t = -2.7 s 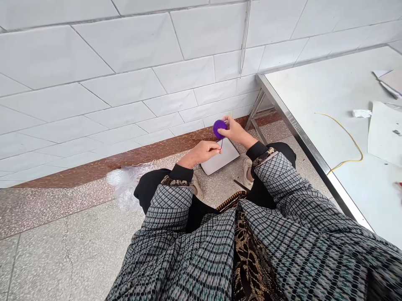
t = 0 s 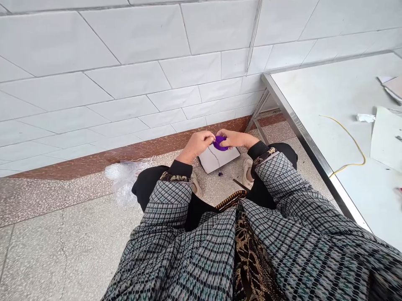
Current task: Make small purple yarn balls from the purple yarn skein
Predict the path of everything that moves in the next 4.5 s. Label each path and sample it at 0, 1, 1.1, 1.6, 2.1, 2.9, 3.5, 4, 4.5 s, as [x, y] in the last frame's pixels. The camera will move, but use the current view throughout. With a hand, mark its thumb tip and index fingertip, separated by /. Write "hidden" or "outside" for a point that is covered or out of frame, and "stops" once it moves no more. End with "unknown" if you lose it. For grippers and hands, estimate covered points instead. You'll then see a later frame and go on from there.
large purple yarn ball: [221, 142] [222, 122] [221, 122] [221, 127] [221, 146] [223, 147] [235, 113] [225, 123] [222, 113]
left hand: [213, 140]/[215, 143] [213, 140]/[215, 143] [218, 146]/[218, 150] [213, 139]/[214, 142] [212, 140]/[213, 143] [213, 140]/[213, 143] [208, 147]/[213, 146] [204, 146]/[203, 131] [218, 158]/[220, 151]
right hand: [220, 145]/[217, 137] [222, 125]/[221, 118] [218, 124]/[224, 117] [223, 130]/[220, 121] [223, 150]/[218, 141] [227, 151]/[220, 142] [239, 113]/[234, 110] [230, 124]/[220, 118] [223, 110]/[221, 111]

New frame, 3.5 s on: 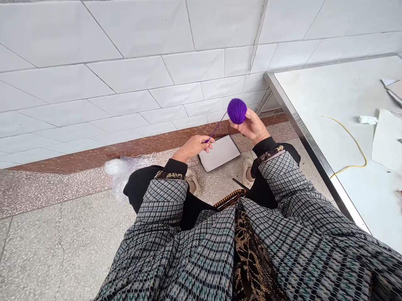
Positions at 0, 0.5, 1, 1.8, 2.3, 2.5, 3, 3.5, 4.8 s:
large purple yarn ball: [237, 111] [227, 121] [223, 110] [244, 95] [225, 116] [220, 120] [226, 103] [240, 92] hidden
left hand: [209, 145]/[214, 144] [205, 144]/[204, 129] [218, 157]/[221, 150] [217, 163]/[214, 167] [207, 157]/[208, 152] [217, 134]/[215, 120] [210, 146]/[211, 150] [210, 167]/[208, 166] [188, 151]/[188, 154]
right hand: [241, 111]/[236, 109] [232, 122]/[221, 116] [225, 108]/[223, 109] [248, 88]/[244, 98] [231, 114]/[222, 113] [223, 118]/[216, 118] [230, 93]/[227, 101] [246, 85]/[240, 94] unknown

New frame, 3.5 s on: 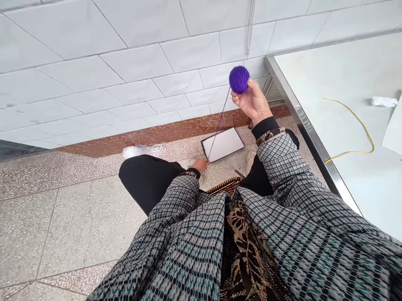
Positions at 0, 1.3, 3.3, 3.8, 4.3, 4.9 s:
large purple yarn ball: [239, 79] hidden [231, 140] stops
left hand: [214, 158]/[212, 158] [192, 140]/[191, 144] [222, 160]/[219, 164] [218, 158]/[217, 162] stops

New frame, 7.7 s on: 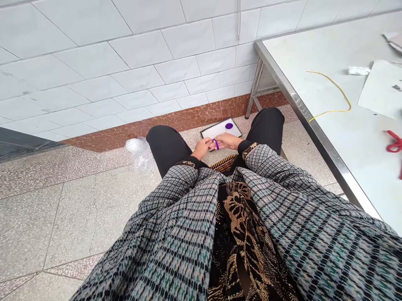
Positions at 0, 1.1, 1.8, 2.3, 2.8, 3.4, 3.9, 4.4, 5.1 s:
small purple yarn bundle: [216, 144] [217, 131] [220, 142] [216, 136] [216, 140] [215, 143] [216, 137] [216, 140] [213, 127]
left hand: [214, 141]/[212, 144] [220, 149]/[218, 151] [219, 148]/[218, 150] [220, 151]/[219, 153] [211, 138]/[211, 141] [211, 139]/[211, 142] [220, 148]/[219, 150] unknown
right hand: [213, 141]/[211, 143] [215, 127]/[215, 131] [216, 139]/[217, 139] [215, 131]/[215, 135] [212, 136]/[212, 139] [213, 143]/[214, 145] [214, 130]/[214, 134] [213, 137]/[213, 140] [210, 122]/[212, 123]

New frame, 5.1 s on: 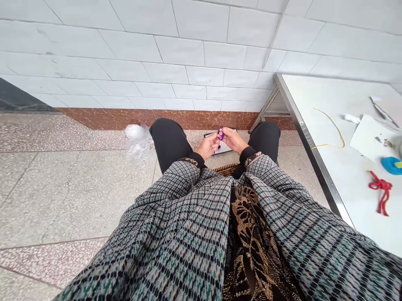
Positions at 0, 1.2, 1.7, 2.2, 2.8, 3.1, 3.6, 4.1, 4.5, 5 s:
small purple yarn bundle: [220, 134] [223, 116] [220, 120] [223, 112] [223, 114] [222, 114] [223, 118] [221, 112] stops
right hand: [219, 128]/[221, 131] [224, 116]/[227, 116] [225, 127]/[223, 125] [223, 109]/[224, 112] [222, 112]/[226, 114] [219, 111]/[224, 115] [220, 116]/[223, 120] [219, 109]/[224, 111] [219, 113]/[223, 107] [221, 112]/[220, 111]

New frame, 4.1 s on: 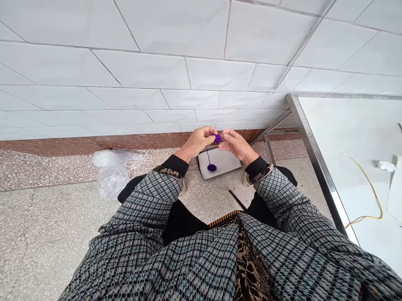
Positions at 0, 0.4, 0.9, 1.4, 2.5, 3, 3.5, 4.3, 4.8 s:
left hand: [215, 139]/[215, 136] [217, 136]/[215, 132] [217, 139]/[216, 134] [212, 135]/[213, 139] [221, 146]/[222, 150] [218, 139]/[220, 143] [215, 138]/[217, 142] [215, 132]/[216, 136] [219, 135]/[214, 136]
right hand: [216, 136]/[222, 135] [215, 139]/[220, 130] [218, 136]/[217, 135] [217, 140]/[221, 138] [219, 135]/[225, 134] [218, 133]/[225, 133] [219, 146]/[221, 143] [213, 130]/[221, 133] [214, 135]/[218, 133]

